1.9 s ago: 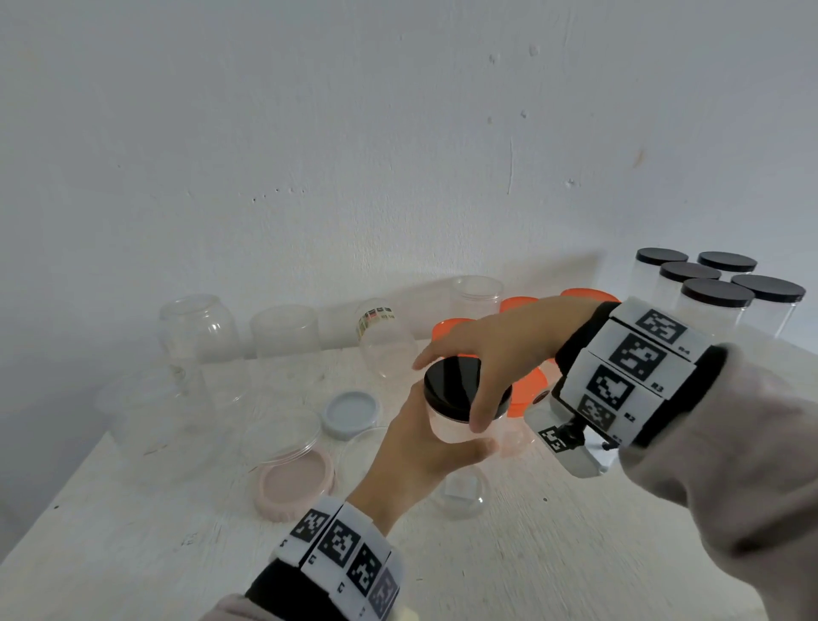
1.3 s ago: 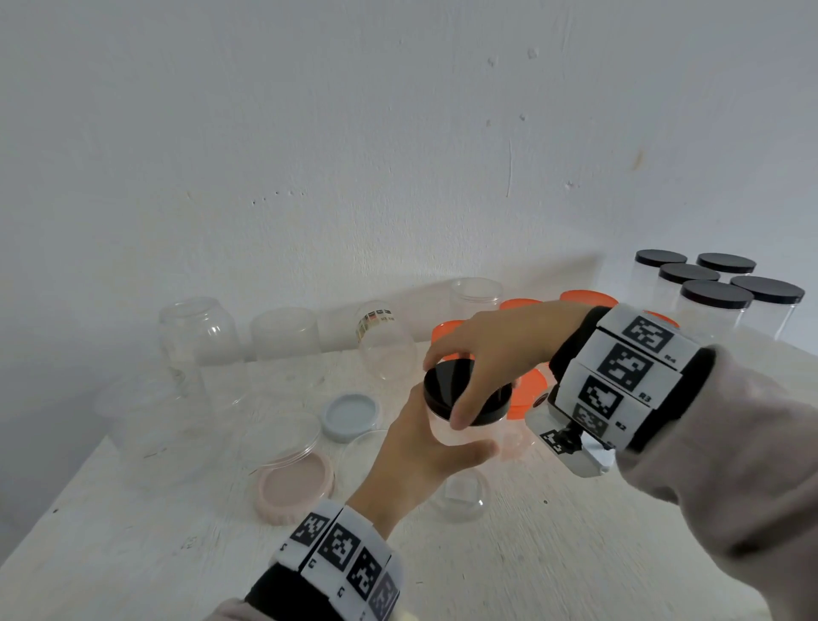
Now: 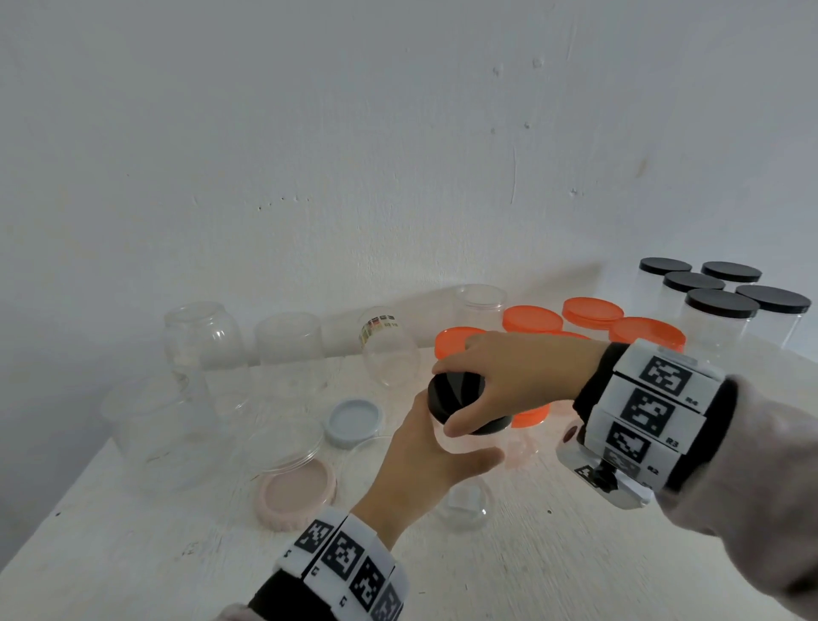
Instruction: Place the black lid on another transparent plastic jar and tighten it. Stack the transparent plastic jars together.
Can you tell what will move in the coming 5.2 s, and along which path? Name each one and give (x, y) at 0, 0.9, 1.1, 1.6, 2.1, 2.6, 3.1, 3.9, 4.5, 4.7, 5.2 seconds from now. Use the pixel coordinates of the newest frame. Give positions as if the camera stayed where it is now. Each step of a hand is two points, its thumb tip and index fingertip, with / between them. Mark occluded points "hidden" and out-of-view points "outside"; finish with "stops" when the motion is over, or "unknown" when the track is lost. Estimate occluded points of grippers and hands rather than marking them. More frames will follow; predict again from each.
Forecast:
black lid: (469, 402) (465, 399) (467, 401) (505, 402) (737, 348) (761, 333) hidden hidden hidden hidden hidden
tall transparent plastic jar: (465, 472) (464, 473) (463, 471) (481, 470) (718, 398) (748, 387) (703, 376) stops
clear plastic lid: (369, 466) (369, 466) (369, 466) (387, 471) (388, 465) (395, 465) (397, 465) (143, 439) (17, 449) (24, 447) (105, 397)
wide transparent plastic jar: (157, 433) (157, 433) (157, 433) (157, 433) (157, 433) (157, 433) (157, 433) (157, 433) (167, 426) (180, 432) (278, 395)
left hand: (500, 455)/(461, 385) (496, 454)/(460, 389) (475, 482)/(441, 406) (413, 497)/(384, 438) (413, 496)/(386, 438) (414, 499)/(384, 435) (419, 502)/(389, 439) (168, 462)/(140, 399) (37, 435)/(4, 410) (47, 432)/(17, 407) (121, 407)/(126, 371)
right hand: (437, 427)/(440, 388) (429, 412)/(437, 361) (431, 412)/(438, 358) (449, 430)/(450, 359) (693, 377)/(684, 325) (735, 348)/(745, 332) (668, 340)/(668, 326) (223, 392)/(225, 362) (127, 444)/(162, 392) (143, 450)/(172, 357) (266, 407)/(301, 365)

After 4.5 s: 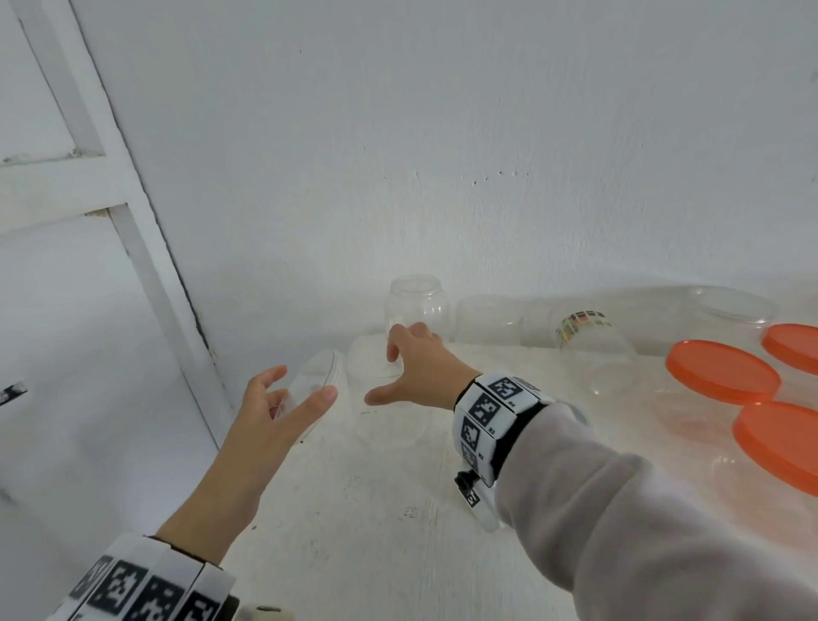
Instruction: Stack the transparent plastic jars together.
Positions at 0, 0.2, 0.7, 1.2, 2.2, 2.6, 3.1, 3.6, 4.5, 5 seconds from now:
clear plastic lid: (308, 392) (313, 391) (387, 364) (487, 372) (594, 364) (613, 375) (679, 441) (690, 458) (663, 462) (662, 460)
wide transparent plastic jar: (390, 391) (402, 399) (511, 388) (597, 419) (608, 441) (614, 472) (627, 509) (630, 514) stops
left hand: (330, 386)/(290, 353) (335, 384)/(297, 352) (406, 379)/(379, 337) (500, 388)/(466, 332) (605, 374)/(547, 321) (632, 393)/(570, 328) (697, 503)/(637, 372) (713, 530)/(634, 363) (665, 533)/(629, 418) (667, 528)/(639, 424)
right hand: (367, 402)/(391, 358) (384, 412)/(401, 327) (529, 407)/(533, 359) (653, 434)/(655, 461) (645, 490)/(638, 437) (665, 562)/(646, 458) (664, 546)/(644, 427) (672, 552)/(647, 426) (619, 500)/(582, 399) (606, 485)/(595, 402)

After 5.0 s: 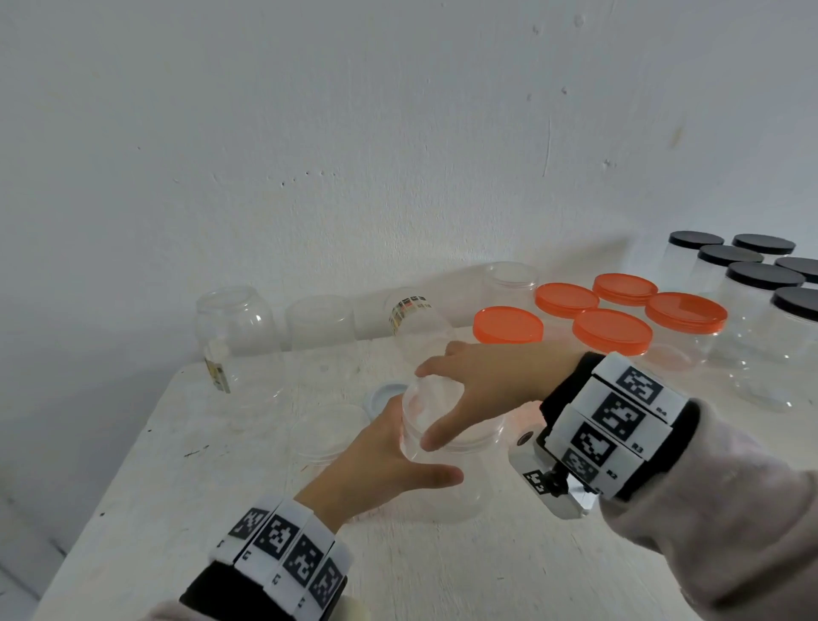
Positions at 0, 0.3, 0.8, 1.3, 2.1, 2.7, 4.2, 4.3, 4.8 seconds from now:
clear plastic lid: (451, 414) (450, 411) (450, 413) (449, 414) (449, 413) (450, 411) (536, 326) (533, 326) (528, 334)
wide transparent plastic jar: (446, 471) (445, 470) (446, 471) (444, 472) (446, 471) (444, 470) (526, 379) stops
clear plastic lid: (327, 431) (327, 431) (327, 431) (327, 431) (327, 431) (327, 431) (345, 413) (344, 414) (311, 385)
left hand: (470, 469)/(442, 388) (470, 470)/(438, 391) (467, 467)/(435, 387) (467, 470)/(426, 388) (472, 473)/(430, 378) (413, 467)/(401, 388) (378, 428)/(337, 387) (380, 426)/(337, 385) (344, 394)/(299, 356)
right hand: (418, 449)/(412, 377) (447, 456)/(407, 370) (438, 461)/(402, 375) (442, 464)/(397, 377) (411, 440)/(412, 368) (413, 442)/(415, 371) (491, 350)/(501, 320) (491, 344)/(493, 311) (325, 341)/(338, 302)

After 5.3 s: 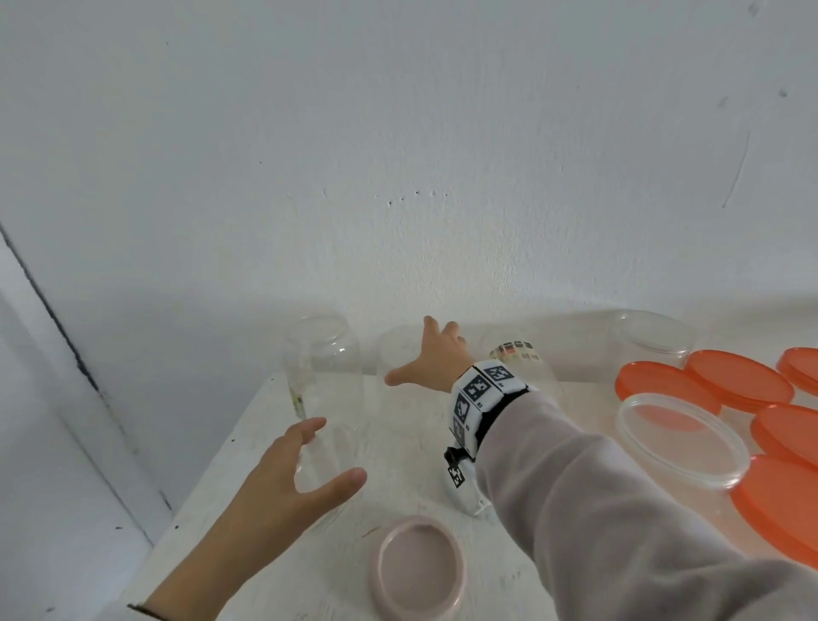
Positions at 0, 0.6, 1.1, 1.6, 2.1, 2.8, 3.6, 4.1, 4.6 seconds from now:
clear plastic lid: (327, 464) (344, 462) (399, 492) (487, 479) (566, 510) (601, 530) (575, 540) (579, 530) (577, 532)
wide transparent plastic jar: (412, 365) (464, 425) (552, 501) (562, 512) (568, 554) (562, 582) (551, 594) (553, 589) (551, 586)
left hand: (365, 470)/(328, 412) (375, 432)/(357, 398) (428, 461)/(420, 409) (533, 459)/(490, 390) (622, 566)/(551, 422) (675, 608)/(605, 447) outside/(573, 488) outside/(554, 488) outside/(547, 474)
right hand: (386, 381)/(426, 325) (479, 441)/(498, 376) (611, 563)/(593, 556) (577, 603)/(598, 528) outside/(597, 516) outside/(591, 480) (587, 613)/(502, 463) (547, 607)/(525, 455) (555, 615)/(517, 445)

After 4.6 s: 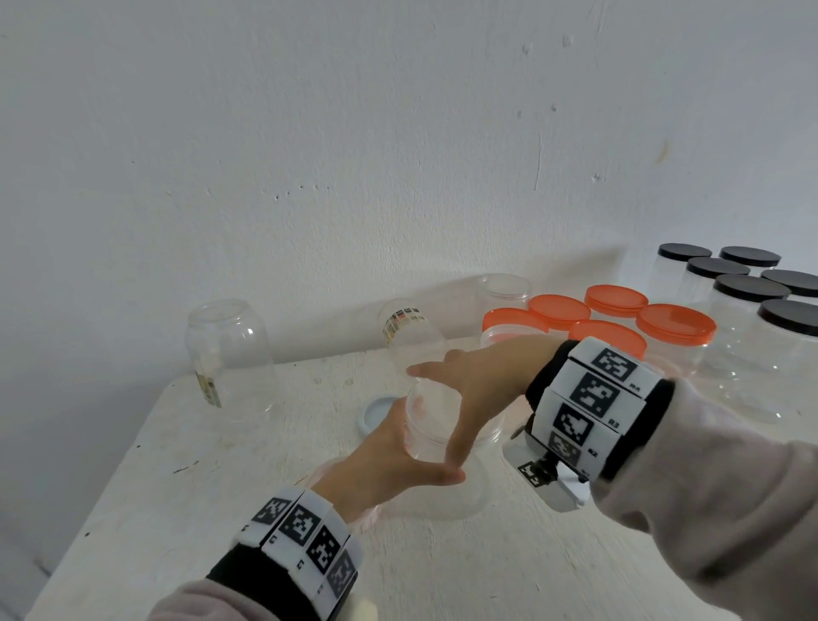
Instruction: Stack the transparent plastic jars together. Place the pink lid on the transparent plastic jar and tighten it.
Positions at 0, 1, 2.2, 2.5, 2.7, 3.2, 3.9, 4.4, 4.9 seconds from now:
clear plastic lid: (452, 412) (452, 415) (435, 385) (371, 321) (354, 322) (352, 315) stops
wide transparent plastic jar: (446, 469) (439, 471) (439, 399) (366, 327) (348, 333) (339, 328) stops
pink lid: hidden hidden (356, 491) (351, 496) (355, 493) (355, 490) (354, 476) (289, 355) (343, 338)
transparent jar with colorful label: (413, 338) (413, 338) (413, 338) (413, 338) (413, 338) (404, 324) (424, 301) (390, 373) (378, 422)
left hand: (468, 474)/(433, 389) (469, 474)/(438, 390) (392, 498)/(378, 446) (389, 506)/(374, 451) (385, 514)/(375, 446) (382, 511)/(377, 444) (387, 494)/(369, 432) (316, 343)/(291, 311) (373, 342)/(346, 303)
right hand: (442, 466)/(408, 372) (445, 464)/(405, 380) (415, 421)/(404, 348) (346, 359)/(356, 289) (329, 355)/(344, 299) (390, 299)/(403, 295) (402, 296)/(433, 307) (381, 419)/(378, 386) (377, 478)/(380, 390)

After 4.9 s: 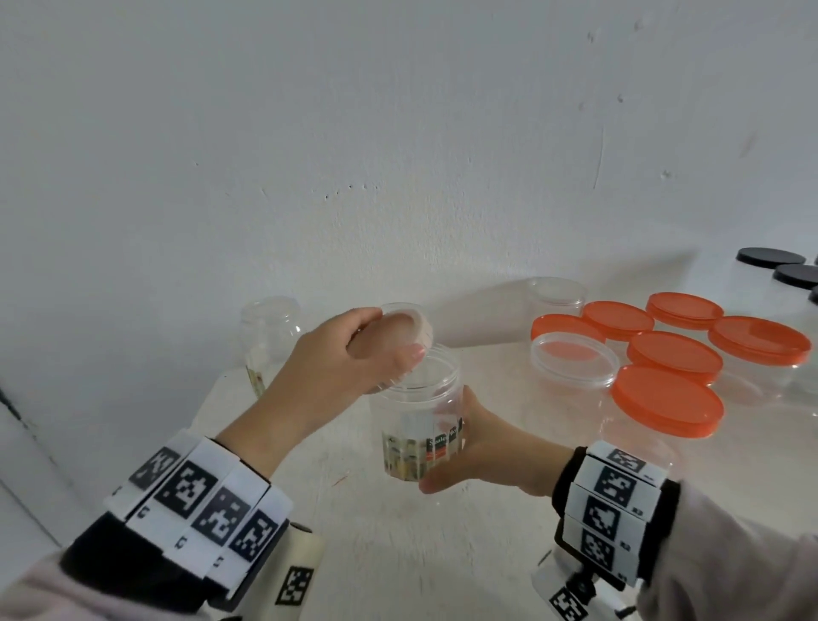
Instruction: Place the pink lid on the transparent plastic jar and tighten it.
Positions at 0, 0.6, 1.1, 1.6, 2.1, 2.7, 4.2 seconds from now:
pink lid: (391, 343) (427, 376) (415, 380) (417, 386) (416, 387) (420, 388) (418, 397)
transparent jar with colorful label: (421, 429) (422, 451) (419, 458) (420, 460) stops
left hand: (422, 349)/(393, 306) (462, 402)/(435, 325) (437, 449)/(402, 352) (443, 451)/(417, 366) (446, 450)/(416, 368) (446, 454)/(415, 367) (448, 453)/(406, 366)
right hand: (419, 488)/(423, 396) (416, 480)/(422, 381) (418, 397)/(396, 307) (430, 424)/(354, 376) (425, 432)/(353, 387) (375, 412)/(373, 371) (383, 425)/(365, 350)

